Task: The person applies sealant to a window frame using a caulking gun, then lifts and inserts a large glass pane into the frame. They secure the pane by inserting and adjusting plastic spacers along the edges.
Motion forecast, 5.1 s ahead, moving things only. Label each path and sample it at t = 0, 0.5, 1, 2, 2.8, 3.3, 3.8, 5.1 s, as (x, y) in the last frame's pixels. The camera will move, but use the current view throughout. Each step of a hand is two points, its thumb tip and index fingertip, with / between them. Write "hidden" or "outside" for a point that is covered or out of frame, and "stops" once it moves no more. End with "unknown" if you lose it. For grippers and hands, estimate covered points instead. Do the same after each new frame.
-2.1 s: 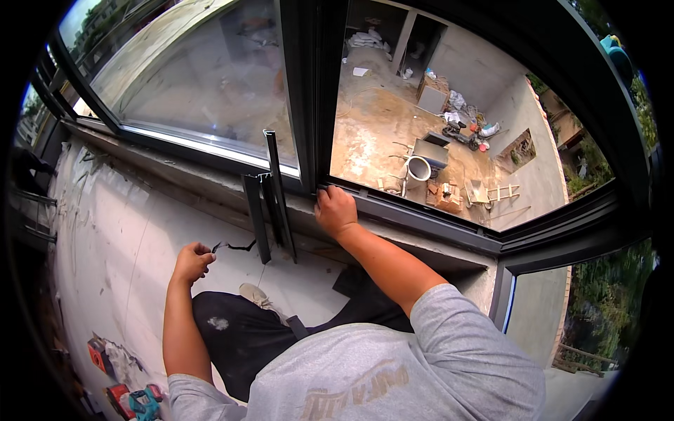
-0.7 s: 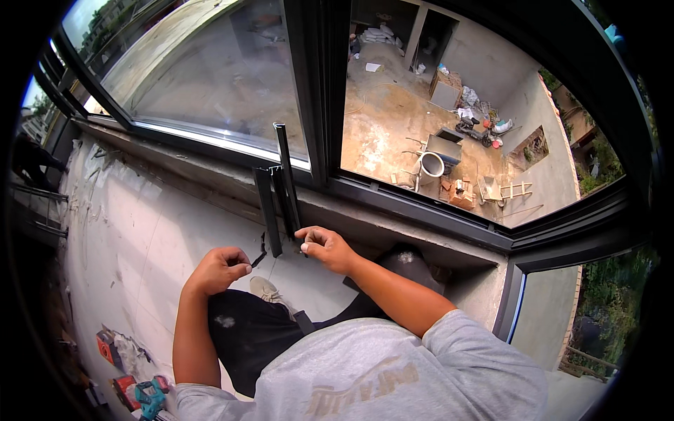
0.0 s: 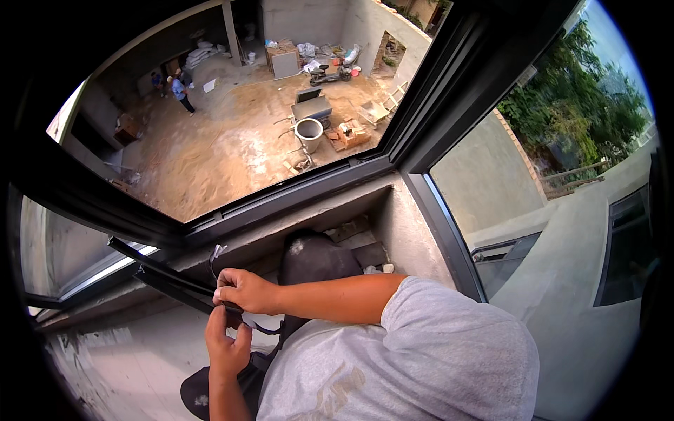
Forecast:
thin black strip of film: (244, 319) (333, 205) hidden hidden hidden hidden hidden hidden
left hand: (239, 324)/(238, 313) (237, 328)/(232, 316) (221, 328)/(217, 328) (220, 336)/(211, 329) (214, 322)/(217, 322) (225, 367)/(226, 358) outside unknown
right hand: (215, 292)/(220, 295) (371, 208)/(367, 212) (372, 255)/(378, 260) (275, 288)/(280, 284) (225, 304)/(231, 301) (197, 384)/(205, 376) unknown

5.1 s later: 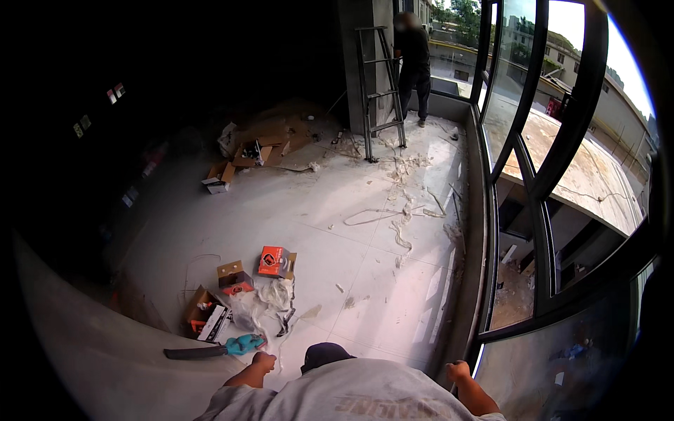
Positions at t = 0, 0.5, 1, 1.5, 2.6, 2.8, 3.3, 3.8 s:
left hand: (278, 363)/(276, 364) (316, 295)/(319, 296) (361, 202)/(361, 204) (364, 195)/(361, 194) (401, 131)/(398, 131) (403, 124)/(401, 125) (408, 91)/(408, 92) (420, 91)/(420, 92)
right hand: (448, 366)/(451, 367) (450, 293)/(451, 298) (463, 266)/(462, 271) (471, 163)/(470, 166) (457, 106)/(457, 109) (452, 105)/(453, 108) (456, 93)/(456, 94) (413, 60)/(412, 62)

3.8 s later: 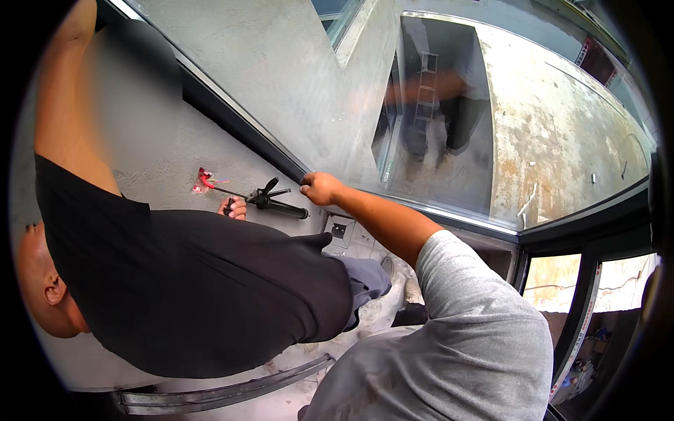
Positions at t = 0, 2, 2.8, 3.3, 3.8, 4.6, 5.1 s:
black caulking gun with red hook: (276, 205) (336, 386) outside outside outside hidden hidden
left hand: (314, 382)/(316, 383) outside outside outside unknown
right hand: (303, 191)/(305, 187) (350, 382)/(353, 370) outside outside outside outside outside

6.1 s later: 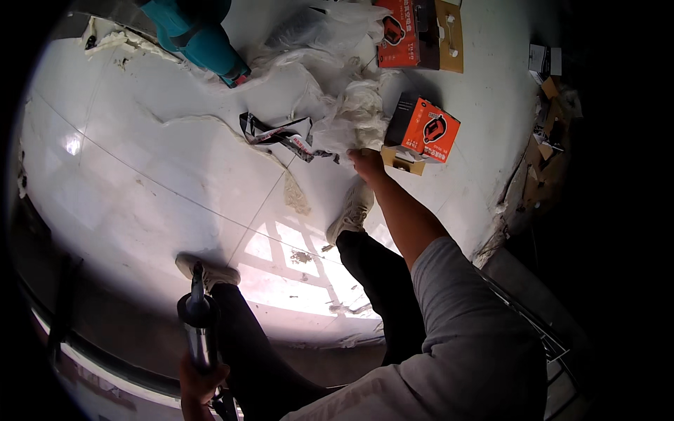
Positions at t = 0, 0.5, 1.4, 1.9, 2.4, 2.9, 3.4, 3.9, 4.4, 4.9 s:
black caulking gun with red hook: (202, 342) (211, 414) hidden hidden hidden hidden hidden hidden hidden hidden
crumpled white plastic wrap: (353, 119) (307, 317) hidden hidden hidden hidden hidden (477, 298) (359, 296) hidden
left hand: (224, 369)/(211, 357) outside unknown
right hand: (355, 152)/(352, 153) (348, 294)/(334, 293) unknown

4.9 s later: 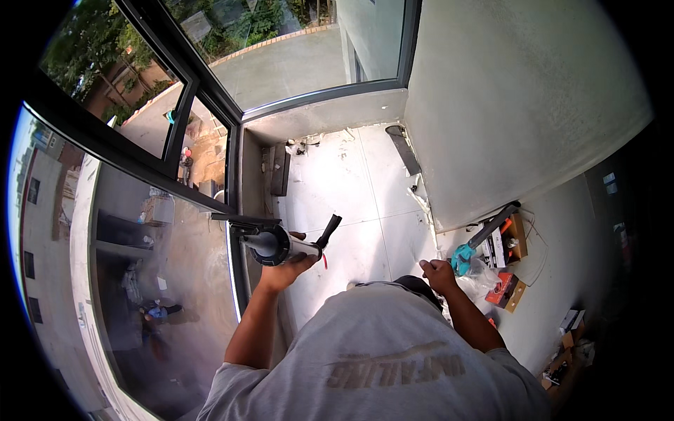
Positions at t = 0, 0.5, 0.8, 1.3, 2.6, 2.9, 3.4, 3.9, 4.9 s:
black caulking gun with red hook: (282, 247) (276, 169) (283, 166) (257, 142) (247, 144) (249, 148) (246, 159) (246, 169) (249, 171)
left hand: (316, 260)/(303, 240) (271, 159)/(279, 167) (251, 163)/(269, 167) (239, 148)/(256, 145) (231, 154)/(241, 148) (228, 169)/(233, 163) (230, 179)/(234, 176) (234, 189)/(237, 185) (233, 189)/(236, 186)
right hand: (424, 265)/(427, 275) (379, 205)/(379, 195) (361, 140)/(353, 117) (306, 113)/(301, 114) (284, 120)/(274, 119) (284, 123)/(275, 124) (279, 128)/(270, 130) (276, 138)/(270, 140) (279, 142)/(274, 142)

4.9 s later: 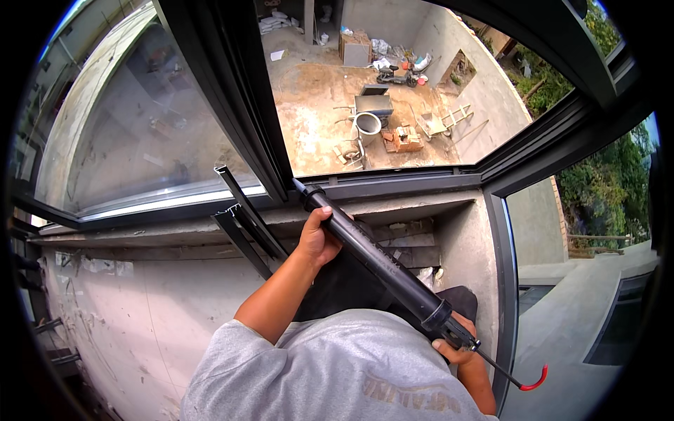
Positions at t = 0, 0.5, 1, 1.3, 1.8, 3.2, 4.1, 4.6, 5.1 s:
black caulking gun with red hook: (374, 258) (385, 258) (424, 232) (454, 196) (438, 171) (444, 166) (426, 169) (468, 178) (526, 195)
left hand: (329, 209)/(341, 211) (329, 202)/(346, 202) (339, 163)/(375, 163) (357, 130)/(405, 120) (376, 97)/(396, 96) (395, 114)/(410, 116) (372, 121)/(405, 89) (460, 130)/(457, 107) (541, 139)/(529, 132)
right hand: (435, 344)/(439, 325) (451, 346)/(460, 330) (495, 357)/(501, 333) (511, 359)/(513, 335) (459, 336)/(468, 301) (459, 338)/(468, 315) (455, 345)/(462, 323) (474, 338)/(469, 322) (503, 328)/(492, 323)

